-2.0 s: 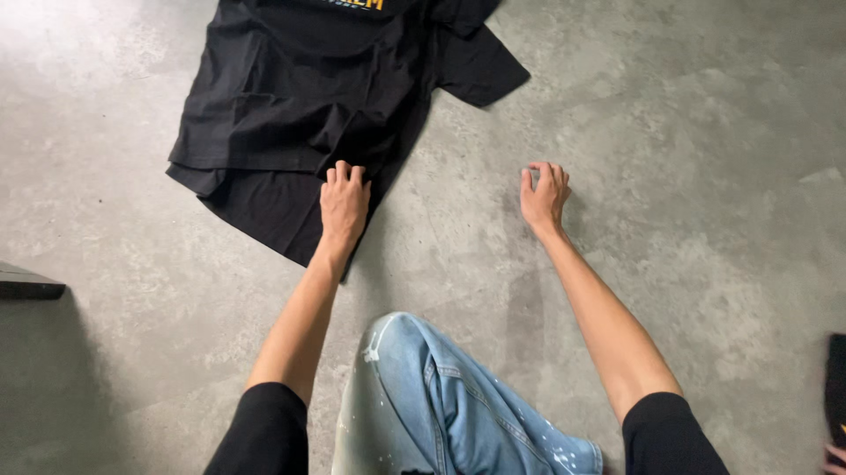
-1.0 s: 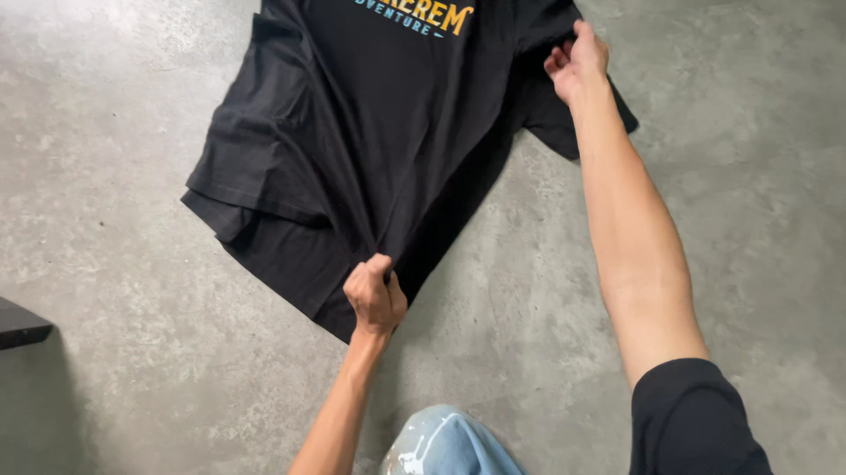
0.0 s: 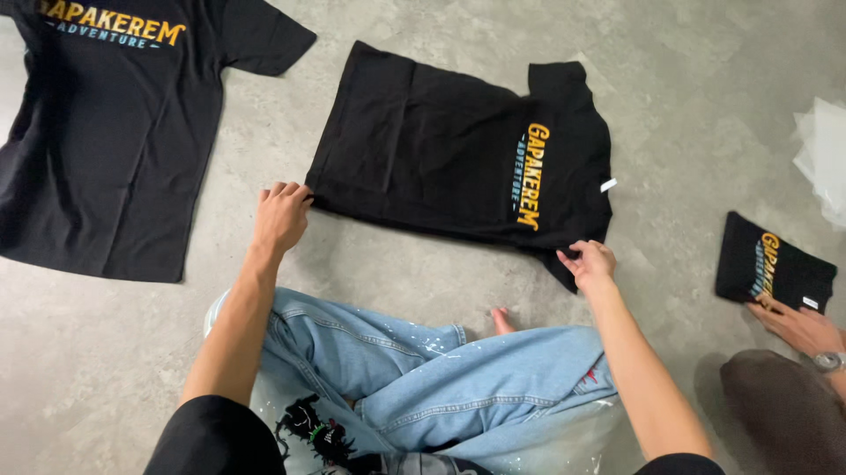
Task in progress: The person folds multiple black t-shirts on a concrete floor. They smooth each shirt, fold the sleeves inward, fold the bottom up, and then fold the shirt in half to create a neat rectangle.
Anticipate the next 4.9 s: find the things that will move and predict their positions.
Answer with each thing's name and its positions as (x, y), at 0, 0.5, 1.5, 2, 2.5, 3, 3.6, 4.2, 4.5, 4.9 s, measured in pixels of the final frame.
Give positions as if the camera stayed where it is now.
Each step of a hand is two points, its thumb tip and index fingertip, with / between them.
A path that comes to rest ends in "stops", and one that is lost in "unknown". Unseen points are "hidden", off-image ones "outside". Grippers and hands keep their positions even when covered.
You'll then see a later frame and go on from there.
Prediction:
black printed t-shirt: (463, 158) (484, 199) (427, 182) (439, 190) (429, 178) (427, 177) (434, 235) (418, 132) (425, 135) (426, 140)
left hand: (309, 201)/(310, 198) (395, 202)/(406, 171) (294, 264)/(288, 247) (273, 250)/(267, 238) (273, 211)/(252, 186) (257, 214)/(236, 189) (242, 188)/(240, 168) (295, 188)/(262, 167) (306, 232)/(286, 196) (277, 224)/(282, 217)
right hand: (570, 245)/(586, 243) (550, 258)/(569, 237) (545, 321)/(542, 295) (554, 278)/(555, 256) (555, 250)/(568, 234) (570, 256)/(578, 251) (634, 239)/(633, 228) (539, 237)/(569, 225) (541, 263)/(545, 244) (551, 287)/(554, 285)

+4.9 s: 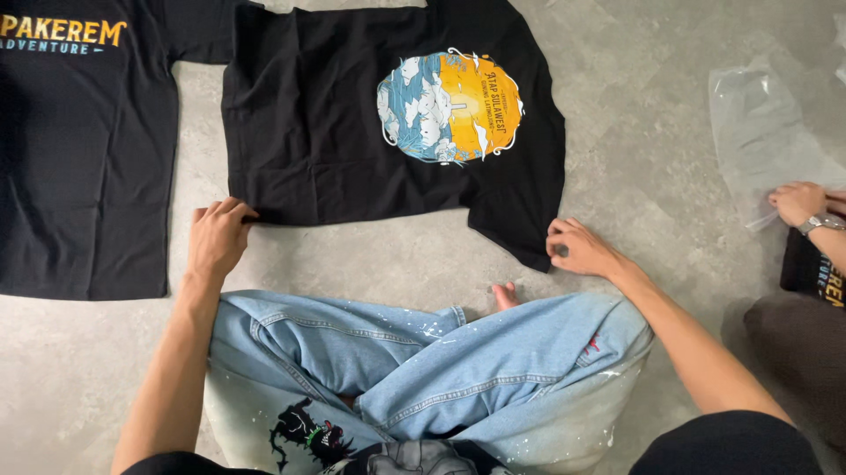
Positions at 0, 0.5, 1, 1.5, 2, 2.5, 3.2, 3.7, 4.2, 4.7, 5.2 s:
black printed t-shirt: (394, 116) (391, 122) (404, 127) (396, 120) (391, 136) (396, 136) (396, 153) (402, 158) (402, 158) (402, 158) (393, 148)
left hand: (250, 227)/(254, 219) (248, 229)/(249, 224) (242, 189)/(241, 179) (232, 189)/(203, 165) (232, 205)/(205, 187) (230, 208)/(205, 189) (240, 215)/(211, 200) (289, 286)/(293, 248) (165, 310)/(165, 255) (254, 238)/(252, 220) (270, 200)/(239, 187)
right hand: (552, 260)/(555, 257) (547, 273)/(548, 263) (574, 177)/(573, 173) (562, 193)/(574, 179) (564, 212)/(571, 212) (565, 217)/(572, 212) (564, 215)/(575, 213) (590, 256)/(602, 235) (553, 269)/(558, 248) (579, 223)/(583, 220) (556, 219)/(568, 218)

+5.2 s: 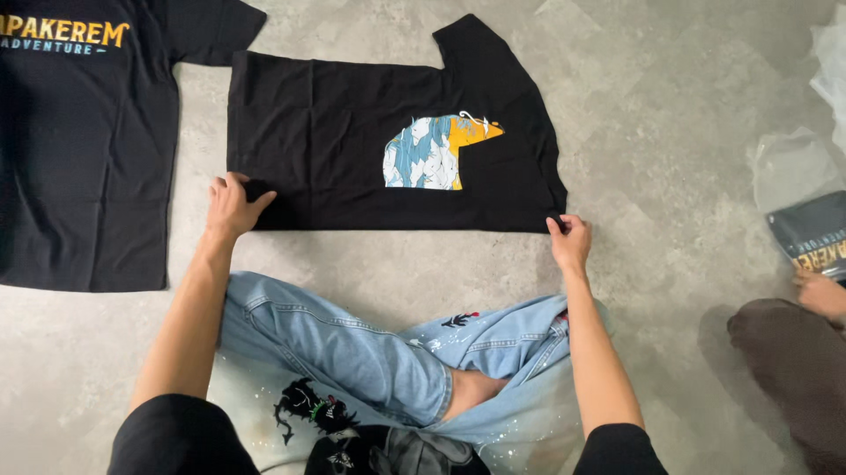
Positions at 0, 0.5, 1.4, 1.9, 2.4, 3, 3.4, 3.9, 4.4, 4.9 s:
black printed t-shirt: (394, 145) (402, 151) (407, 174) (407, 172) (408, 176) (407, 179) (404, 184) (399, 182) (400, 179) (403, 194)
left hand: (274, 194)/(243, 181) (264, 202)/(234, 191) (258, 212)/(239, 206) (268, 209)/(264, 198) (263, 240)/(244, 213) (247, 268)/(221, 228) (253, 258)/(229, 229) (241, 227)/(225, 208) (250, 247)/(228, 232) (243, 212)/(216, 204)
right hand: (549, 217)/(561, 216) (565, 219)/(570, 219) (572, 219)/(582, 221) (548, 165)/(553, 168) (595, 218)/(596, 214) (572, 259)/(579, 265) (575, 259)/(580, 260) (564, 255)/(577, 257) (568, 254)/(585, 254) (569, 236)/(589, 233)

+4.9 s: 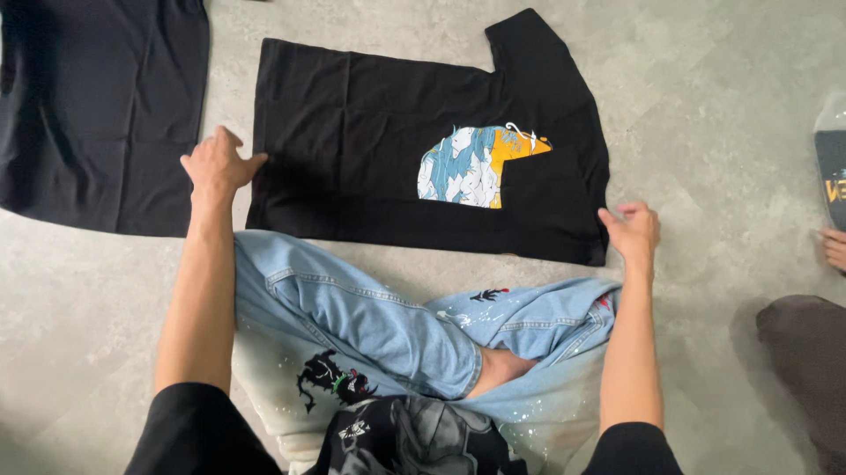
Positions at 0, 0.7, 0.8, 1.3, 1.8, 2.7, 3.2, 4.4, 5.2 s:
black printed t-shirt: (430, 153) (424, 169) (424, 167) (423, 158) (426, 178) (427, 185) stops
left hand: (263, 159)/(236, 148) (296, 71)/(290, 57) (294, 73)/(287, 59) (283, 79)/(278, 70) (263, 132)/(274, 122) (275, 148)/(278, 133) (283, 156)/(242, 139) (293, 188)/(290, 190) (516, 197)/(509, 204)
right hand: (599, 211)/(621, 211) (517, 51)/(527, 43) (524, 48)/(523, 38) (567, 80)/(563, 71) (545, 204)/(538, 187) (526, 237)/(530, 225) (607, 198)/(606, 192) (586, 199)/(590, 194) (549, 218)/(563, 206)

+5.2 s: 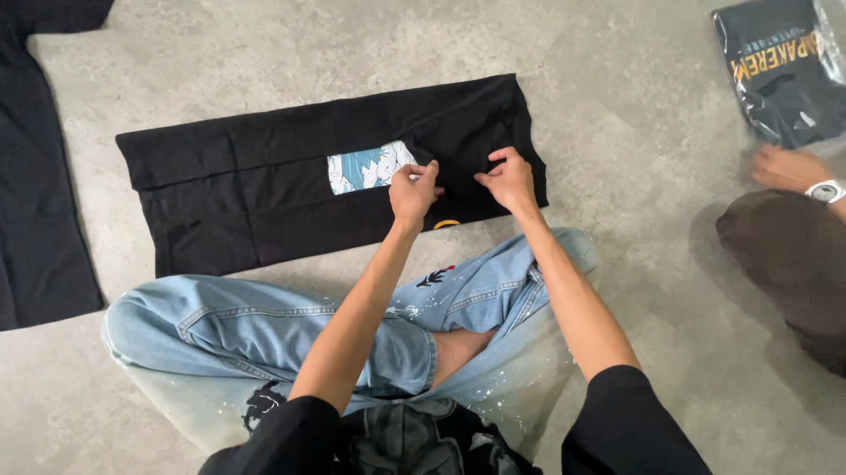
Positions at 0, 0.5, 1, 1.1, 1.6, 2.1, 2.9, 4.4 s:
black printed t-shirt: (337, 175) (339, 177) (330, 172) (337, 173) (335, 174) (365, 162) (329, 172) (429, 158)
left hand: (435, 165)/(432, 174) (411, 178)/(391, 162) (332, 156)/(317, 117) (293, 155)/(270, 117) (181, 174)/(116, 150) (212, 221)/(186, 223) (197, 201)/(180, 200) (524, 196)/(517, 180)
right hand: (481, 177)/(492, 160) (483, 183)/(494, 166) (448, 120)/(461, 92) (439, 118)/(451, 86) (441, 125)/(459, 95) (218, 127)/(203, 97) (160, 115)/(153, 110) (497, 105)/(508, 103)

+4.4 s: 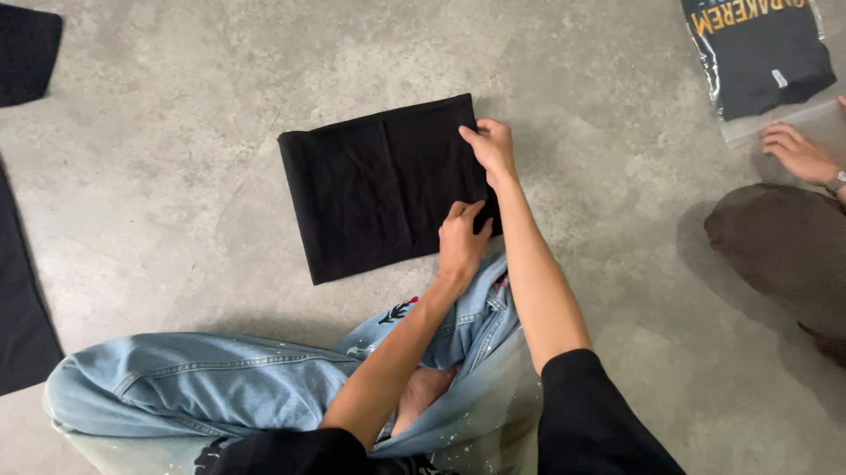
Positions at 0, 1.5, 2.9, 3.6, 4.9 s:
black printed t-shirt: (390, 187) (393, 191) (397, 192) (277, 71) (327, 189)
left hand: (489, 219)/(481, 203) (367, 278)/(359, 250) (308, 171)/(274, 167) (134, 111)/(126, 105) (270, 222)/(258, 219)
right hand: (456, 126)/(470, 122) (457, 157)/(471, 124) (475, 130)/(506, 114) (385, 40)/(386, 35) (396, 181)/(396, 157)

